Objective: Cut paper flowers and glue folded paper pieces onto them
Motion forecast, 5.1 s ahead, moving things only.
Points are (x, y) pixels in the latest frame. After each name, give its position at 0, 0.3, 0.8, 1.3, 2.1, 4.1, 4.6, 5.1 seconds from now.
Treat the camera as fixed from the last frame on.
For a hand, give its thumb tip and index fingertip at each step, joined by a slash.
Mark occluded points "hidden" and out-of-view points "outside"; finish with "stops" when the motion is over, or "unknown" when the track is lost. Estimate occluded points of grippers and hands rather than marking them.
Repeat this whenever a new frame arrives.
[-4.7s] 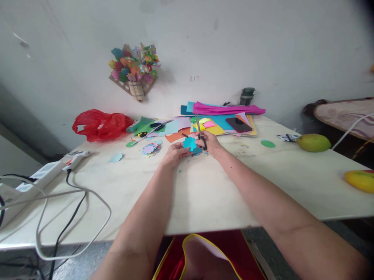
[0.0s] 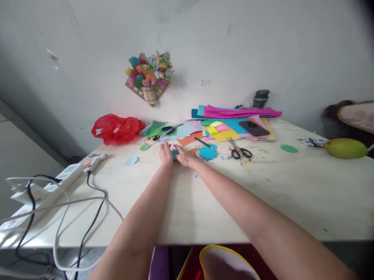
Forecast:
blue-topped stack of paper circles: (207, 152) (207, 152) (209, 151) (211, 147) (207, 143) (196, 143) stops
left hand: (164, 141)/(168, 142) (180, 143)/(179, 143) (201, 155)/(192, 151) (203, 148)/(201, 141) unknown
right hand: (177, 156)/(171, 145) (188, 146)/(183, 142) (211, 159)/(210, 150) (211, 152)/(208, 143) (207, 142)/(205, 141) (213, 148)/(210, 145) (215, 145)/(213, 147) (209, 149)/(208, 145)

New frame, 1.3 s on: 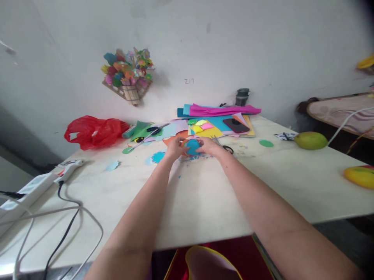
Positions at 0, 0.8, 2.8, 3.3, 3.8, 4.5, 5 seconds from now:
blue-topped stack of paper circles: (192, 147) (188, 144) (178, 144) (177, 145) (178, 145) (180, 145) (182, 146)
right hand: (196, 152)/(192, 142) (191, 142)/(189, 140) (198, 147)/(195, 144) (199, 144)/(198, 146) (194, 149)/(193, 144) (198, 137)/(197, 139) (194, 137)/(196, 136)

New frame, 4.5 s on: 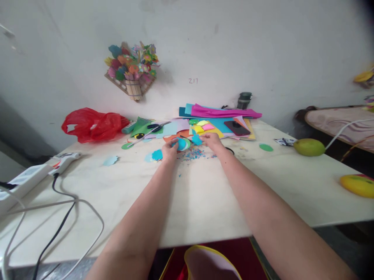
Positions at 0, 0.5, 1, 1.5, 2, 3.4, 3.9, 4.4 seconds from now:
blue paper flower template: (196, 138) (193, 137) (190, 138) (191, 142) (190, 143) (185, 138) (168, 133) (119, 155)
blue-topped stack of paper circles: (182, 144) (184, 145) (188, 149) (189, 149) (190, 148) (192, 142) (192, 140) (190, 143)
left hand: (178, 142)/(179, 139) (183, 142)/(182, 139) (188, 143)/(187, 143) unknown
right hand: (199, 137)/(199, 139) (196, 136)/(198, 136) (194, 138)/(194, 137) (194, 142)/(194, 140) (196, 136)/(193, 135) (189, 139)/(190, 137) (192, 140)/(194, 138) (191, 142)/(192, 140)

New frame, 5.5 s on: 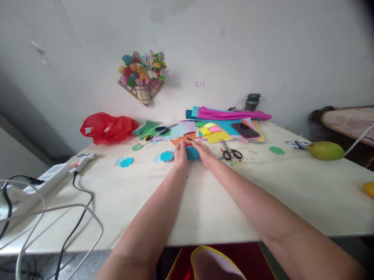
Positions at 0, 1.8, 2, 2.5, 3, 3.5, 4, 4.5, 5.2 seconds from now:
black-handled scissors: (229, 151) (229, 151) (229, 151) (229, 151) (229, 151) (232, 152) (236, 153) (236, 139) hidden
blue-topped stack of paper circles: (192, 153) (150, 145) (152, 147) stops
pile of colorful paper scraps: (198, 158) (198, 158) (198, 158) (198, 158) (200, 155) (209, 155) (211, 153) (209, 155) (223, 159)
left hand: (182, 140)/(187, 142) (149, 143)/(147, 142) (151, 146)/(147, 144) (157, 140)/(153, 136) (203, 168)/(194, 147) (215, 163)/(208, 145) (216, 158)/(205, 142) (212, 163)/(211, 143) (228, 159)/(217, 147)
right hand: (191, 142)/(190, 145) (194, 148)/(194, 149) (193, 149)/(193, 150) (206, 139)/(203, 137) (226, 145)/(227, 140) (225, 148)/(226, 142) (226, 147)/(225, 141) (228, 128)/(225, 129) (218, 128)/(214, 127)

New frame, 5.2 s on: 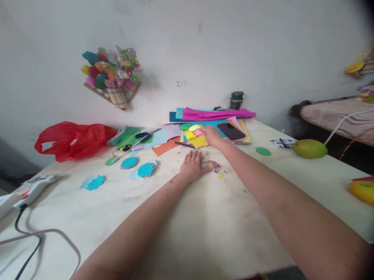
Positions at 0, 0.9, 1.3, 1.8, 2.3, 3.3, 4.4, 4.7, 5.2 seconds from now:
black pen: (184, 145) (184, 140) (189, 141) (193, 150) (194, 149) (191, 143) (189, 146) stops
green paper circle: (263, 151) (263, 151) (263, 151) (263, 151) (263, 151) (263, 151) (261, 146) (251, 142) (229, 148)
pile of colorful paper scraps: (210, 166) (212, 171) (210, 170) (215, 166) (243, 164) hidden (260, 170) stops
left hand: (214, 167)/(203, 153) (212, 167)/(209, 159) (188, 155)/(190, 145) (181, 152)/(186, 146) (186, 154)/(186, 153) (183, 150)/(182, 152) stops
right hand: (203, 132)/(199, 131) (194, 144)/(194, 142) (194, 139)/(196, 135) (182, 181)/(185, 165) (210, 166)/(214, 155) (215, 161)/(221, 152) (260, 150)/(262, 147) (249, 146)/(251, 147) (225, 143)/(230, 149)

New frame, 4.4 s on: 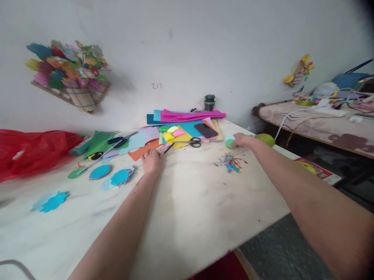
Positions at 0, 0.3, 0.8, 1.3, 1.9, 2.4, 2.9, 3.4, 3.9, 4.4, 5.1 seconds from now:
blue scalloped paper flower: (122, 177) (122, 177) (122, 177) (122, 177) (122, 177) (122, 177) (122, 177) (122, 177) (125, 175) (128, 173) (136, 170)
stack of pastel paper flowers: (122, 179) (122, 179) (122, 179) (122, 179) (122, 179) (122, 179) (122, 179) (122, 179) (126, 177) (129, 176) (137, 172)
black pen: (168, 148) (169, 149) (169, 149) (168, 150) (170, 149) (170, 154) (176, 163) (179, 150) (177, 151) (183, 153) (183, 153)
green paper circle: (231, 142) (222, 140) (205, 146) stops
pile of colorful paper scraps: (231, 163) (231, 163) (231, 163) (240, 160) (254, 156) (252, 158) (249, 160) stops
left hand: (161, 154)/(162, 157) (161, 154)/(161, 157) (162, 155)/(161, 157) (161, 154)/(161, 156) (162, 155)/(160, 155) (158, 153)/(158, 150) (158, 154)/(157, 148) (156, 158)/(157, 155) (124, 162)/(123, 159) (109, 167)/(113, 165) (124, 162)/(128, 162)
right hand: (230, 146)/(231, 143) (221, 143)/(223, 144) (201, 142)/(206, 147) (199, 143)/(204, 144) (225, 153)/(225, 148) (204, 149)/(208, 145) (183, 158)/(177, 157) (186, 151)/(183, 152) (173, 154)/(177, 154) (147, 167)/(148, 158) (133, 182)/(132, 163)

